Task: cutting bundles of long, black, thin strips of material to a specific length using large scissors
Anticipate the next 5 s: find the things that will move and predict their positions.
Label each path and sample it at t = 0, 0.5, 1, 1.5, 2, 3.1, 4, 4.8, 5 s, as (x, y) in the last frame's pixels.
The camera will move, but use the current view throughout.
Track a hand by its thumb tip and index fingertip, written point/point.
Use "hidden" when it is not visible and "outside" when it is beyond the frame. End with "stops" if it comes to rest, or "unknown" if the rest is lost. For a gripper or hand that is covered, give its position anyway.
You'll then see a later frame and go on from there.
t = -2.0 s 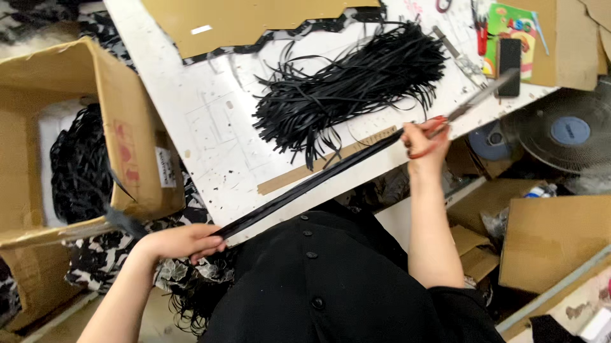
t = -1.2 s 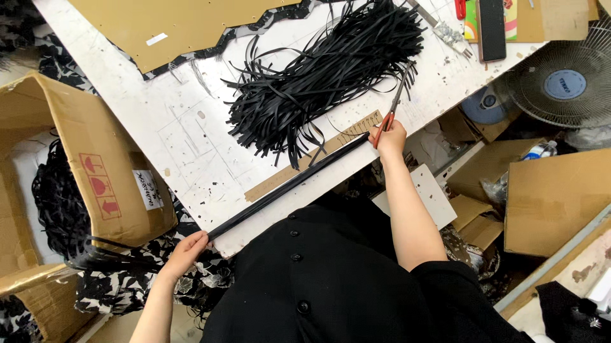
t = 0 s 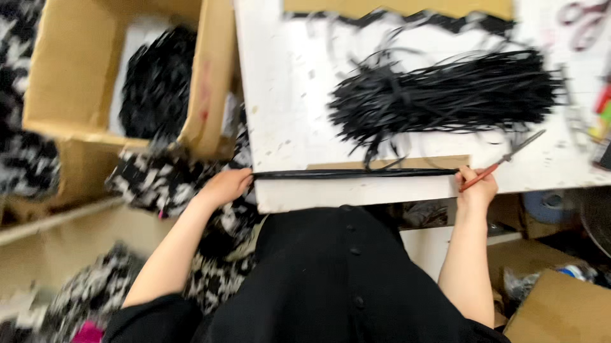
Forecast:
large red-handled scissors: (500, 162) outside (378, 153) (381, 145) (443, 149) (566, 168) (479, 163) (491, 161) (561, 146)
long bundle of black strips: (353, 173) (366, 89) (291, 121) (283, 123) (319, 153) (382, 186) (350, 185) (356, 177) (386, 154)
left hand: (252, 179)/(248, 180) (355, 96)/(351, 107) (366, 101)/(363, 117) (368, 111)/(364, 126) (406, 177)/(414, 136) (271, 206)/(266, 216) (257, 194)/(258, 193) (254, 181)/(258, 178) (264, 156)/(267, 159)
right hand: (462, 165)/(474, 173) outside (377, 160)/(365, 168) (368, 153)/(383, 165) (384, 154)/(410, 153) (508, 166)/(527, 171) (448, 166)/(458, 167) (460, 168)/(468, 170) (509, 151)/(524, 157)

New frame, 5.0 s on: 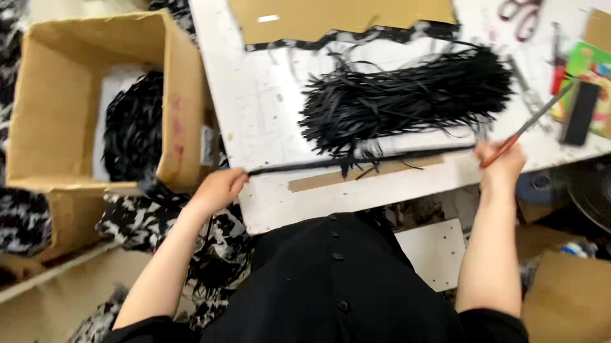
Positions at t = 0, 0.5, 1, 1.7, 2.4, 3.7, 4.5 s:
large red-handled scissors: (522, 130) (450, 129) (353, 160) (408, 153) outside (463, 150) (464, 150)
long bundle of black strips: (361, 160) (261, 141) (253, 145) (274, 168) (403, 178) (340, 189) (342, 186)
left hand: (243, 178)/(247, 181) (329, 118)/(329, 127) (337, 127)/(335, 140) (357, 169)/(369, 130) (298, 219)/(306, 219) (245, 210)/(243, 222) (241, 210)/(233, 217)
right hand: (477, 141)/(492, 144) (450, 141)/(436, 144) (342, 169)/(348, 171) (364, 163)/(378, 158) (539, 152)/(562, 175) (439, 163)/(444, 162) (439, 164)/(444, 164)

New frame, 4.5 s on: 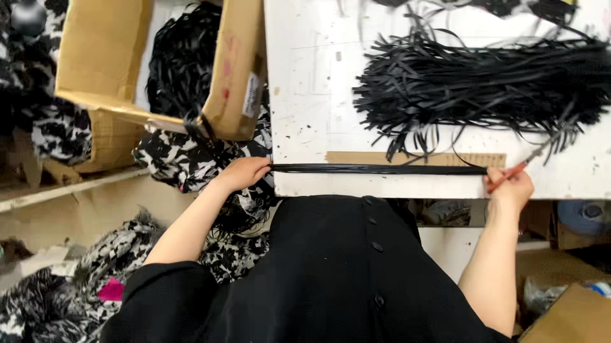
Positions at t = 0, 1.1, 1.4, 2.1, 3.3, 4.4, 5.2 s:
large red-handled scissors: (527, 160) (578, 128) (399, 146) (442, 136) (484, 161) outside (537, 162)
long bundle of black strips: (377, 169) (305, 101) (299, 104) (315, 117) (316, 143) (487, 179) (378, 173)
left hand: (269, 169)/(260, 174) (396, 86)/(388, 98) (396, 93)/(389, 107) (404, 123)/(421, 119) (416, 173)/(452, 141) (344, 187)/(348, 200) (276, 177)/(279, 175)
right hand: (491, 169)/(498, 170) (575, 142)/(540, 140) (394, 159)/(386, 157) (429, 163)/(414, 152) (409, 165)/(425, 160) outside (497, 172)/(507, 173)

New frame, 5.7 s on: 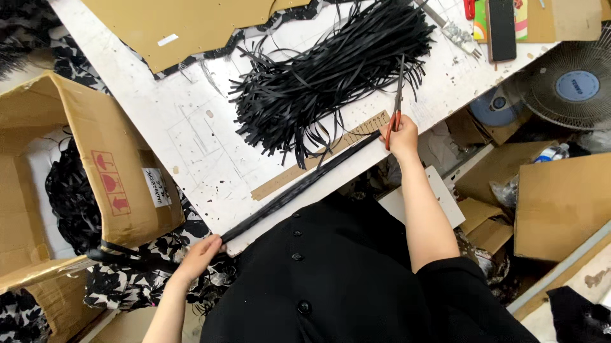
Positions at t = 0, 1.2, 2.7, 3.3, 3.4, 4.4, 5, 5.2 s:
large red-handled scissors: (397, 106) (403, 110) (291, 154) (321, 132) (327, 132) (333, 133) (495, 102) (502, 110)
long bundle of black strips: (301, 186) (302, 181) (181, 185) (191, 205) (195, 210) (199, 215) (314, 160) (365, 134)
left hand: (223, 240)/(228, 240) (213, 238)/(218, 234) (264, 134)/(271, 145) (274, 168)/(268, 126) (276, 174)/(265, 130) (286, 182)/(273, 137) (267, 208)/(266, 201) (183, 192)/(193, 182)
right hand: (381, 128)/(387, 124) (385, 124)/(394, 121) (285, 168)/(298, 164) (286, 165)/(300, 153) (285, 168)/(293, 158) (284, 173)/(296, 164) (408, 112)/(430, 126) unknown

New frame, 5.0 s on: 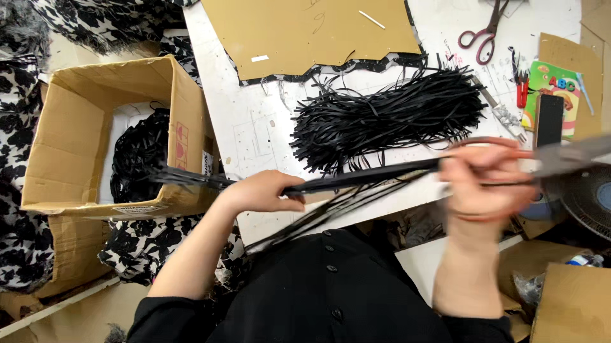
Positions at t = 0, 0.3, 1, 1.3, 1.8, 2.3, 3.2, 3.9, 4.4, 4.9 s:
large red-handled scissors: (535, 167) (540, 178) (550, 203) (541, 196) (582, 187) (605, 139) (445, 161) (446, 167) (447, 166) (445, 161)
long bundle of black strips: (358, 178) (407, 171) (296, 169) (356, 172) (412, 179) (395, 175) (330, 206) (332, 202) (332, 203) (323, 201)
left hand: (303, 209)/(303, 203) (238, 173)/(247, 168) (17, 173)/(26, 126) (102, 178)/(99, 148) (398, 218)/(417, 172) (277, 233)/(261, 239) (241, 237)/(235, 242) (237, 228)/(239, 230) (235, 228)/(238, 230) (233, 224)/(233, 224)

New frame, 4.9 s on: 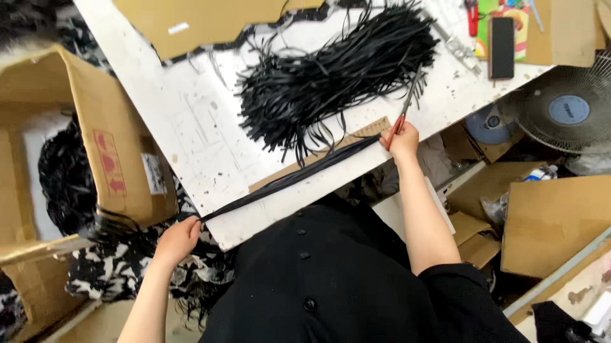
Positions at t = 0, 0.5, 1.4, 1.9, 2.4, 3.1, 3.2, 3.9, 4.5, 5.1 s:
large red-handled scissors: (405, 110) outside (298, 144) (324, 116) (337, 119) (490, 85) (522, 89) (405, 110) stops
long bundle of black strips: (291, 178) (356, 60) (186, 166) (189, 176) (189, 182) (323, 144) (338, 145) (301, 181) (299, 176) (298, 177)
left hand: (201, 225)/(201, 224) (257, 114)/(259, 119) (268, 114)/(275, 125) (277, 143)/(285, 108) (284, 162)/(289, 120) (260, 209)/(259, 212) (250, 222)/(238, 232) (220, 232)/(219, 242) (214, 225)/(211, 234) (206, 219)/(203, 233)
right hand: (383, 133)/(390, 129) (501, 9)/outside (287, 152)/(302, 156) (288, 142)/(296, 141) (285, 154)/(292, 142) (415, 85)/(419, 99) (452, 77)/(463, 88) (386, 133)/(391, 128) (384, 132)/(390, 127) (384, 128)/(391, 129)

